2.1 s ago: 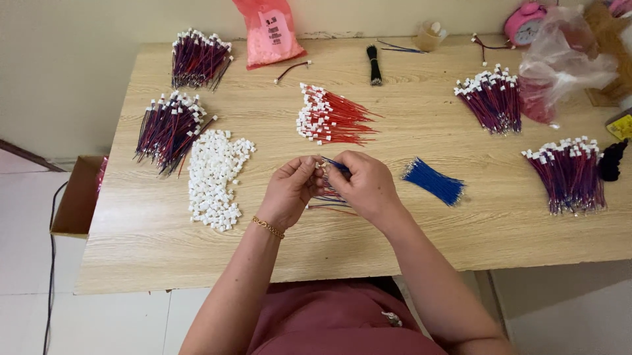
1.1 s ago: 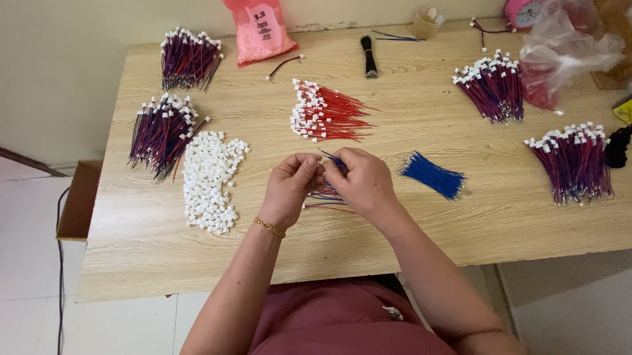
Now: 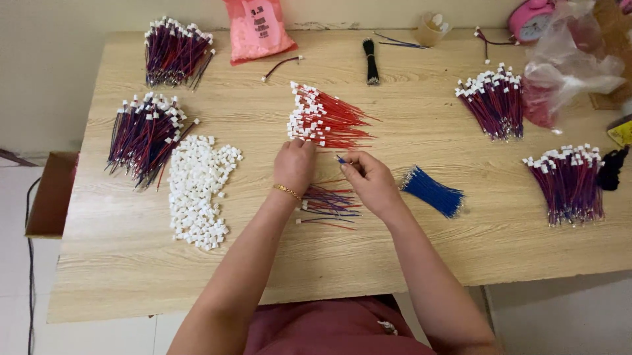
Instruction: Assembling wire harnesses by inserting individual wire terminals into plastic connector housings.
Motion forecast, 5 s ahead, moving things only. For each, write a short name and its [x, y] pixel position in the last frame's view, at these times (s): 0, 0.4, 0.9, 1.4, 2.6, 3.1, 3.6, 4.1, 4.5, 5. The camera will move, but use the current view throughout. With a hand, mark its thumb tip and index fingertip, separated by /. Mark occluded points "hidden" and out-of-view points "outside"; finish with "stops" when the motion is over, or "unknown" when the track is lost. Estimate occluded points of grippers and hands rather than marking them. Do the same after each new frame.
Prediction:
small bunch of blue wires: [343, 161] [329, 172] [340, 185] [343, 193] [340, 191] [336, 184] [332, 183] [378, 153] [363, 161] [351, 164]
red wire with white connector: [320, 152] [316, 167] [320, 186] [321, 186] [318, 188] [316, 185] [315, 186] [317, 185] hidden hidden
left hand: [311, 151]/[309, 151] [313, 171]/[317, 163] [319, 187]/[321, 179] [315, 189]/[318, 180] [310, 190]/[314, 180] [309, 185]/[313, 177] [312, 184]/[315, 176] [311, 170]/[309, 166] [327, 153]/[324, 146] [327, 156]/[329, 151]
right hand: [344, 167]/[342, 164] [331, 177]/[331, 172] [328, 193]/[329, 188] [332, 197]/[332, 193] [328, 195]/[332, 192] [325, 190]/[330, 189] [322, 187]/[326, 184] [368, 155]/[360, 158] [357, 163]/[357, 165] [349, 166]/[348, 162]

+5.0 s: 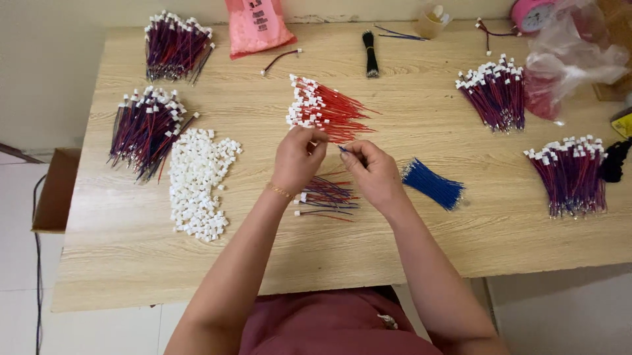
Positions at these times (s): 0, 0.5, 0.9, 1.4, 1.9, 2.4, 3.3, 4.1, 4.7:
small bunch of blue wires: [346, 151] [349, 168] [347, 174] [345, 174] [341, 174] [335, 179] hidden hidden hidden
red wire with white connector: [329, 143] [326, 163] [320, 170] [321, 173] [321, 174] [318, 176] hidden hidden hidden
red wire with white connector: hidden hidden hidden hidden hidden hidden [328, 141] [318, 149] [316, 169]
left hand: [323, 145]/[325, 140] [325, 165]/[326, 158] [312, 167]/[319, 161] [312, 168]/[321, 164] [311, 170]/[320, 167] [312, 173]/[319, 170] [311, 140]/[309, 134] [303, 150]/[301, 145] [307, 172]/[308, 161]
right hand: [343, 153]/[343, 149] [334, 169]/[335, 163] [333, 176]/[333, 172] [331, 177]/[334, 176] [329, 178]/[336, 176] [324, 182]/[330, 180] [356, 145]/[357, 145] [338, 160]/[339, 158] [330, 177]/[334, 173]

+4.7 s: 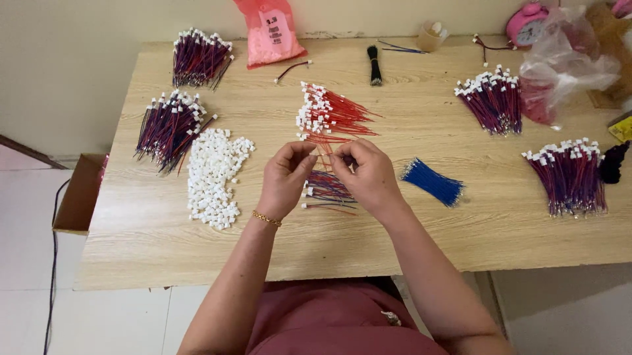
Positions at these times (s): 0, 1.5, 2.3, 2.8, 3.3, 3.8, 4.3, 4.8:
red wire with white connector: hidden hidden [303, 162] [309, 159] [324, 162] [320, 166] [321, 167] [327, 169]
left hand: [313, 157]/[314, 147] [316, 164]/[318, 157] [296, 168]/[296, 157] [288, 160]/[287, 154] [315, 162]/[319, 154] [311, 165]/[317, 157] [312, 166]/[318, 158] [320, 167]/[325, 161]
right hand: [333, 158]/[337, 155] [330, 162]/[335, 165] [328, 175]/[326, 172] [338, 157]/[337, 154] [331, 163]/[331, 160] [329, 170]/[332, 169] stops

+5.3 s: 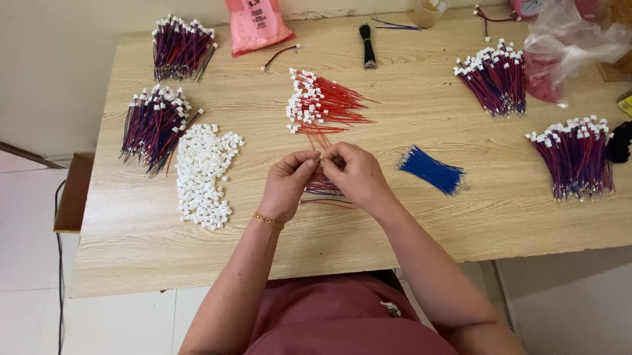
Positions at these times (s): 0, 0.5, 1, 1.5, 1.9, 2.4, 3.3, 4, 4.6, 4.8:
thicker bunch of blue wires: hidden hidden hidden hidden [435, 142] [467, 121] [456, 110] [385, 138] [370, 133] [362, 128]
left hand: [315, 162]/[319, 155] [315, 162]/[320, 155] [313, 168]/[316, 164] [407, 203]/[421, 181] [426, 205]/[431, 162] [432, 203]/[429, 160] [426, 201]/[425, 161] [310, 120]/[313, 113] [311, 113]/[308, 108] [305, 106]/[303, 100]
right hand: [325, 164]/[326, 160] [321, 163]/[323, 162] [384, 155]/[385, 150] [424, 161]/[428, 160] [440, 147]/[443, 145] [464, 132]/[457, 129] [458, 113]/[454, 115] [378, 143]/[378, 142] [361, 139]/[362, 138] [350, 131]/[350, 129]

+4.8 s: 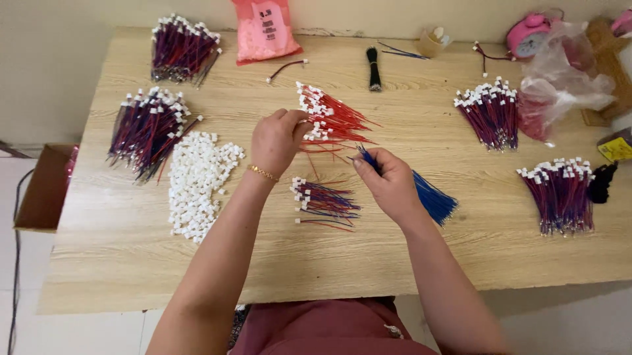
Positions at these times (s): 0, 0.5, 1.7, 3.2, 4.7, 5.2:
thicker bunch of blue wires: [368, 159] [356, 180] [330, 193] [343, 148] [339, 188] [334, 192]
red wire with white connector: [322, 121] [320, 163] [308, 188] [315, 185] hidden hidden
left hand: [309, 128]/[307, 122] [301, 166]/[307, 160] [298, 188]/[305, 177] [297, 186]/[301, 177] [315, 188]/[317, 183] [301, 185]/[306, 177]
right hand: [356, 161]/[356, 158] [340, 182]/[340, 178] [319, 196]/[322, 190] [336, 155]/[344, 156] [326, 192]/[325, 188] [320, 194]/[324, 190]

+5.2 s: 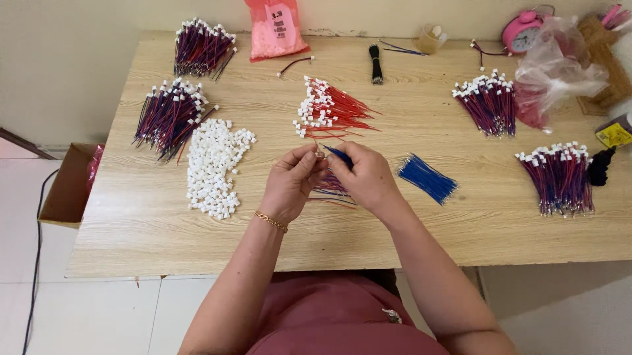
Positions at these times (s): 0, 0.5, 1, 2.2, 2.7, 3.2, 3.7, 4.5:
thicker bunch of blue wires: [340, 156] [336, 157] [367, 130] [366, 139] [369, 142] [375, 143] [374, 142] [350, 142]
red wire with white connector: hidden hidden hidden hidden hidden hidden [340, 128] [327, 142]
left hand: [311, 155]/[315, 149] [312, 156]/[315, 150] [311, 160]/[309, 154] [318, 130]/[317, 125] [322, 129]/[320, 124] [338, 125]/[335, 125] [331, 124]/[331, 122] [315, 139]/[324, 135]
right hand: [327, 157]/[331, 155] [325, 160]/[331, 159] [355, 137]/[351, 144] [359, 139]/[359, 141] [359, 142]/[359, 142] [365, 142]/[364, 142] [363, 142]/[362, 141] [338, 141]/[340, 141]

